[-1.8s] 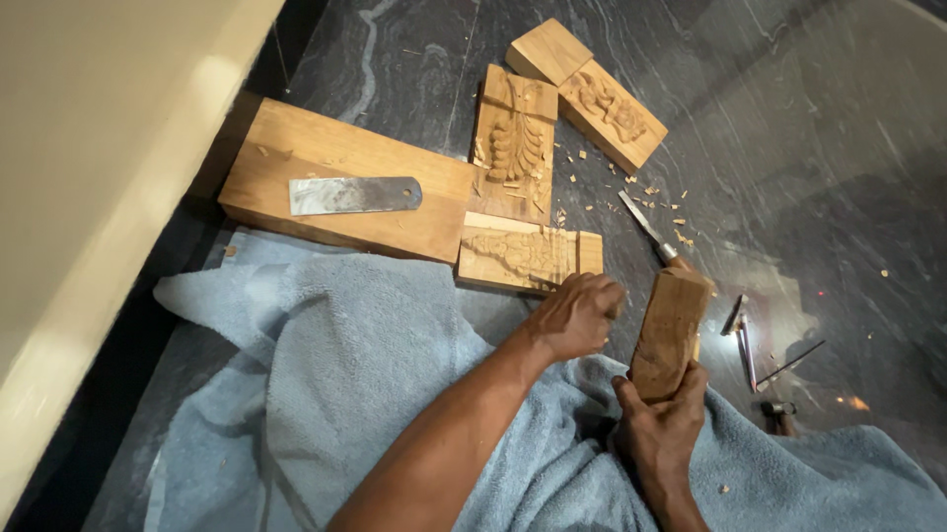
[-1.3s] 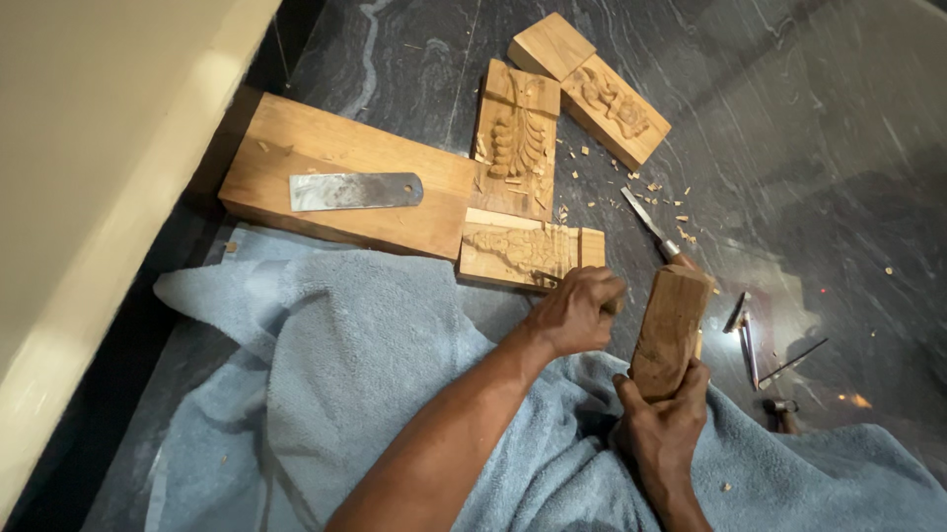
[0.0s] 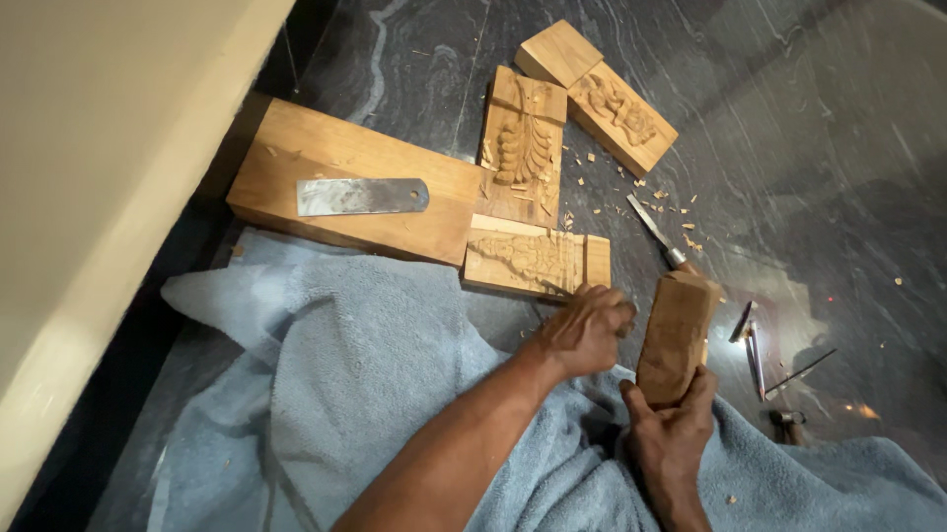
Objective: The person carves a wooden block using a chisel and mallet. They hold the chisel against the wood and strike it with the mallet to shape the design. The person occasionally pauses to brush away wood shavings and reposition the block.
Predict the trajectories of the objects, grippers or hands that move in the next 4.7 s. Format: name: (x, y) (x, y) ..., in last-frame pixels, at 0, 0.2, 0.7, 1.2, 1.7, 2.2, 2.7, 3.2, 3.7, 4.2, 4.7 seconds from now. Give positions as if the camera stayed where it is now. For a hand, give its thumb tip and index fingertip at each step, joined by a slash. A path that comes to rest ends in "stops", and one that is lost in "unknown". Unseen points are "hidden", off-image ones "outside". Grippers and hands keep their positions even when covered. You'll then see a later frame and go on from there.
wooden mallet: (672, 355) (670, 355) (648, 355) (706, 348) (700, 339) (668, 340) (694, 344) (682, 340) (679, 340) (665, 340) (685, 341)
small wooden-handled carving chisel: (586, 316) (582, 301) (576, 295) (593, 299) (589, 299) (585, 297) (599, 309) (588, 298) stops
left hand: (604, 332)/(619, 333) (602, 324)/(611, 319) (608, 317)/(618, 309) (619, 313)/(635, 312) (609, 311)/(629, 311) (612, 311)/(630, 306) (616, 326)/(633, 329) (609, 312)/(627, 313) stops
right hand: (629, 383)/(679, 370) (627, 383)/(678, 370) (619, 387)/(668, 363) (654, 374)/(693, 373) (648, 372)/(685, 364) (631, 380)/(660, 359) (648, 376)/(678, 366) (636, 378)/(668, 372) (635, 379)/(667, 368) (629, 381)/(657, 360) (639, 374)/(674, 366)

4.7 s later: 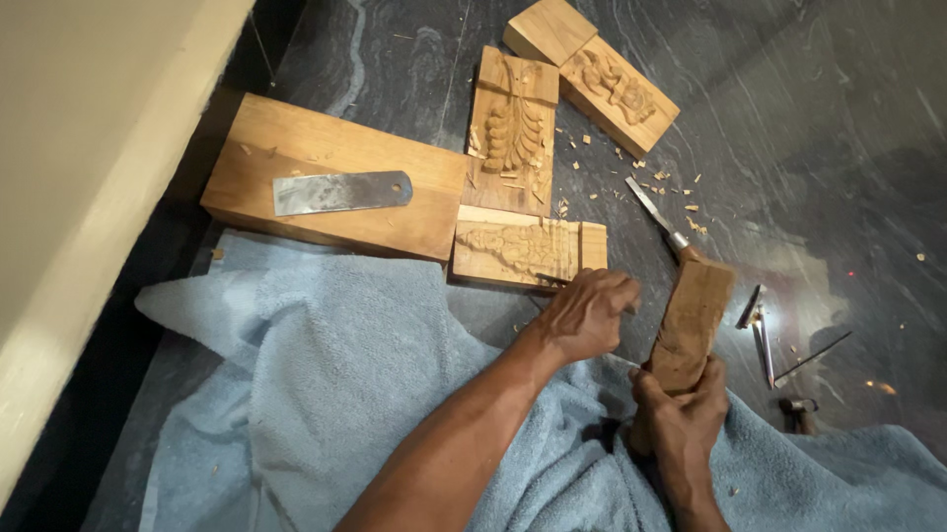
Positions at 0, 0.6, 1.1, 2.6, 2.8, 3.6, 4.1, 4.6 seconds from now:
wooden mallet: (687, 341) (667, 339) (708, 350) (781, 355) (878, 390) stops
small wooden-handled carving chisel: (583, 293) (581, 286) (583, 297) (474, 218) (443, 211) (408, 201) (508, 280) (469, 235)
pale wooden block with tapered carving: (530, 250) (530, 250) (530, 250) (530, 250) (531, 291) (739, 262) (606, 273) (551, 291)
left hand: (606, 305)/(628, 306) (605, 299)/(619, 294) (617, 314)/(632, 308) (499, 200)/(485, 173) (469, 189)/(462, 168) (424, 175)/(421, 152) (551, 287)/(574, 240) (518, 251)/(510, 249)
right hand: (641, 370)/(679, 361) (626, 376)/(665, 351) (647, 376)/(674, 364) (630, 330)/(680, 313) (549, 331)/(593, 256) (793, 282)/(755, 241) (591, 260)/(568, 271) (591, 317)/(636, 279)

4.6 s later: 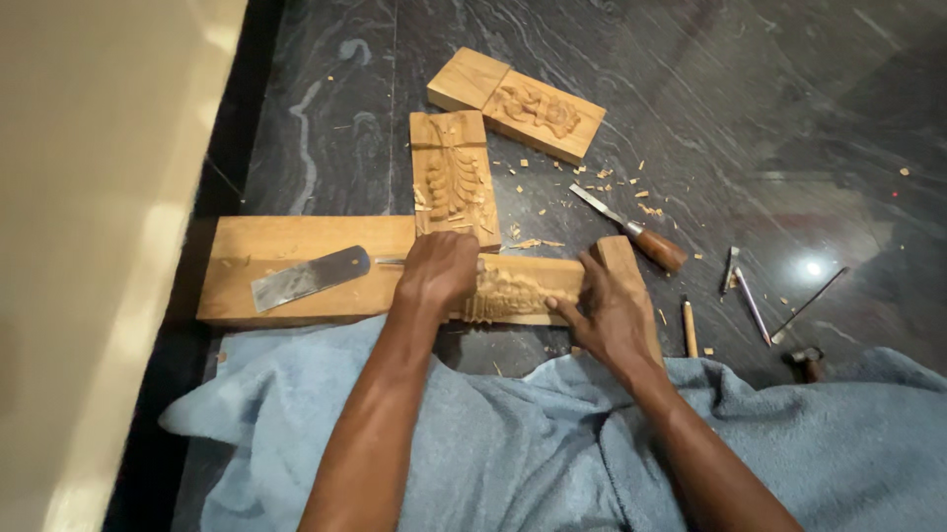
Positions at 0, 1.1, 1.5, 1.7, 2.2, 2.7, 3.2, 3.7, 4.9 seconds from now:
wooden mallet: (632, 293) (632, 293) (632, 293) (632, 293) (635, 276) (665, 269) (638, 263) (623, 253) (582, 266)
small wooden-handled carving chisel: (423, 263) (425, 233) (477, 246) (539, 293) (550, 289) (545, 288) (546, 285) (546, 283) (540, 279)
pale wooden block with tapered carving: (515, 290) (494, 282) (486, 268) stops
left hand: (470, 263)/(465, 264) (443, 218)/(442, 198) (485, 242)/(485, 204) (571, 286)/(578, 261) (577, 300)/(591, 261) (575, 293)/(587, 259) (573, 283)/(580, 247) (568, 286)/(580, 246) (569, 285)/(578, 273)
right hand: (551, 303)/(586, 256) (534, 316)/(565, 268) (578, 304)/(602, 264) (637, 309)/(645, 278) (621, 333)/(660, 287) (671, 324)/(669, 318) (649, 323)/(659, 322) (643, 322)/(653, 316) (617, 347)/(628, 298)

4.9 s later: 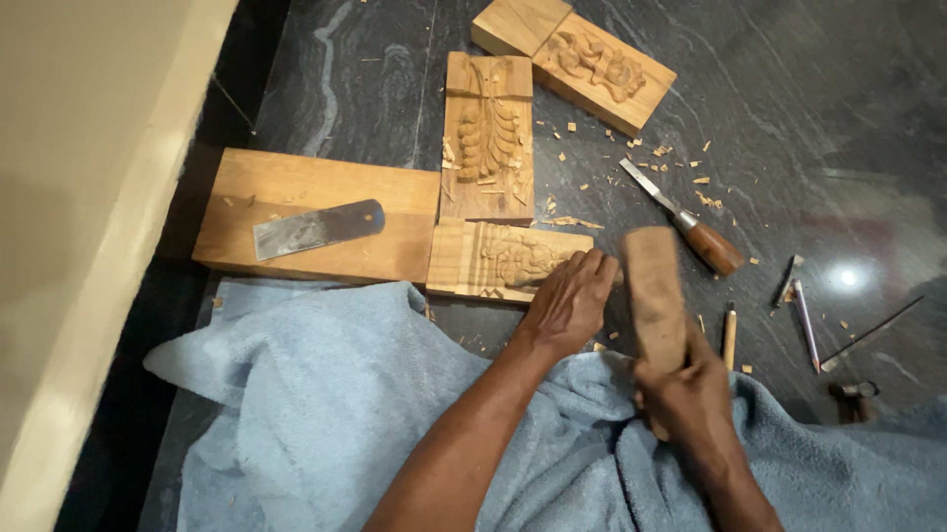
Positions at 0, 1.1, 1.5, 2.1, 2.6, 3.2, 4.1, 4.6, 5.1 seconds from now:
wooden mallet: (658, 319) (616, 329) (593, 337) (562, 355) (566, 350) (584, 352) (589, 355) (572, 349) (559, 361)
small wooden-handled carving chisel: (562, 279) (569, 275) (571, 267) (569, 269) (568, 267) (584, 275) (578, 270) stops
left hand: (594, 290)/(606, 279) (598, 280)/(610, 267) (599, 277)/(611, 256) (605, 271)/(612, 256) (603, 280)/(611, 264) (619, 300)/(624, 295) (613, 283)/(622, 271) (607, 275)/(621, 262) (606, 273)/(621, 253)
right hand: (638, 366)/(657, 313) (647, 348)/(660, 318) (646, 354)/(674, 313) (634, 349)/(664, 312) (626, 352)/(661, 324) (645, 341)/(684, 315) (649, 343)/(678, 328) (636, 347)/(652, 325) (636, 345)/(649, 316)

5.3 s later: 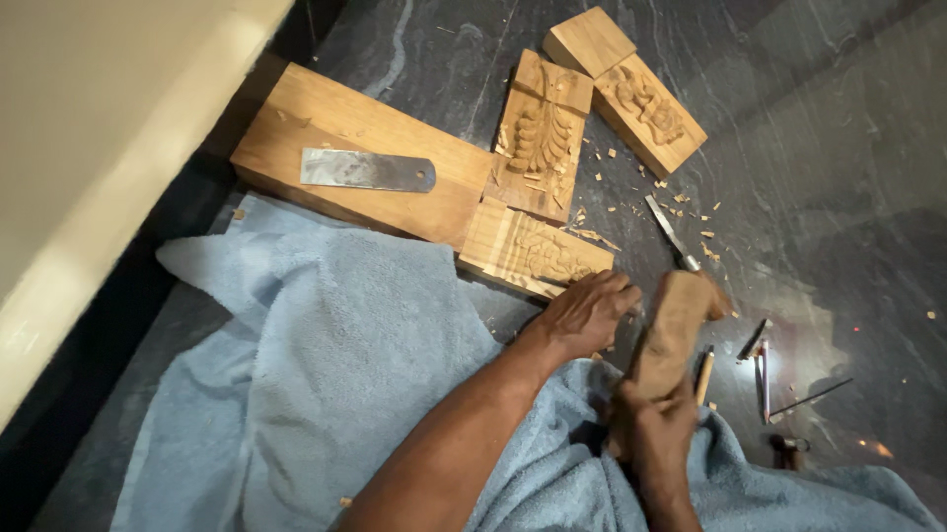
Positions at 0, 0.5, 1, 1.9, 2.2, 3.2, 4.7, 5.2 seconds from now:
left hand: (613, 321)/(630, 297) (608, 316)/(625, 304) (606, 313)/(628, 298) (604, 322)/(612, 311) (609, 339)/(616, 326) (600, 317)/(614, 314) stops

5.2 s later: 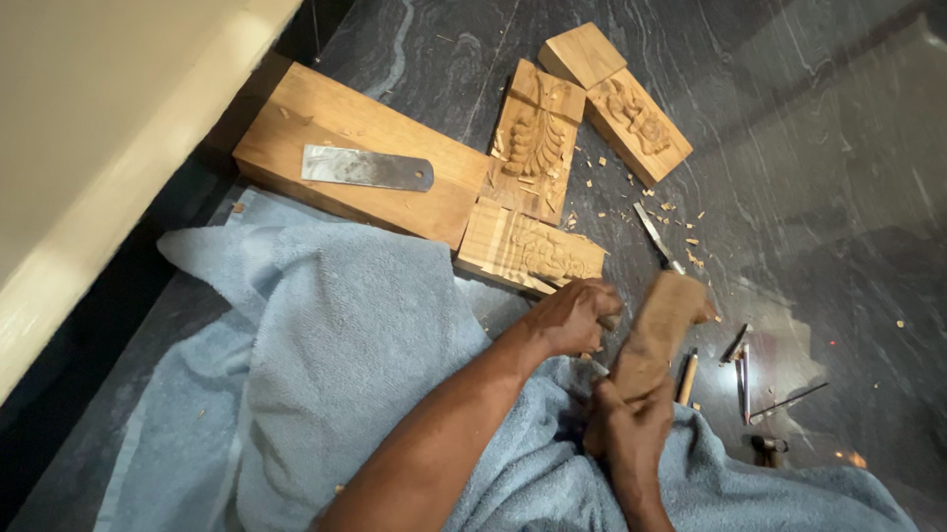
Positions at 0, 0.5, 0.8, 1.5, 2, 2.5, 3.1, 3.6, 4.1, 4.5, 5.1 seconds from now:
wooden mallet: (651, 350) (636, 347) (662, 349) (675, 368) (618, 326) (614, 330) (614, 266) (602, 320) (622, 328) (644, 306) (693, 294)
small wooden-handled carving chisel: (571, 299) (571, 298) (592, 310) (560, 243) (513, 250) (487, 292) (483, 310) (480, 305) (516, 283) (537, 275) (543, 264)
pale wooden block with tapered carving: (530, 253) (530, 253) (530, 253) (530, 253) (530, 253) (530, 253) (530, 282) (526, 310) (559, 306) (576, 285) (583, 283)
left hand: (592, 327)/(603, 323) (591, 321)/(599, 321) (611, 354)/(643, 349) (583, 241)/(588, 234) (530, 254)/(520, 255) (513, 291)/(511, 283) (502, 312)/(494, 299) (499, 298)/(503, 292) (535, 284)/(539, 280) (567, 279)/(565, 274) (564, 278)/(564, 273)
right hand: (605, 383)/(638, 369) (597, 379)/(629, 363) (617, 374)/(643, 360) (629, 378)/(635, 377) (591, 361)/(617, 336) (592, 361)/(617, 350) (595, 311)/(622, 277) (570, 350)/(611, 343) (584, 356)/(631, 354) (609, 336)/(651, 329) (664, 334)/(690, 312)

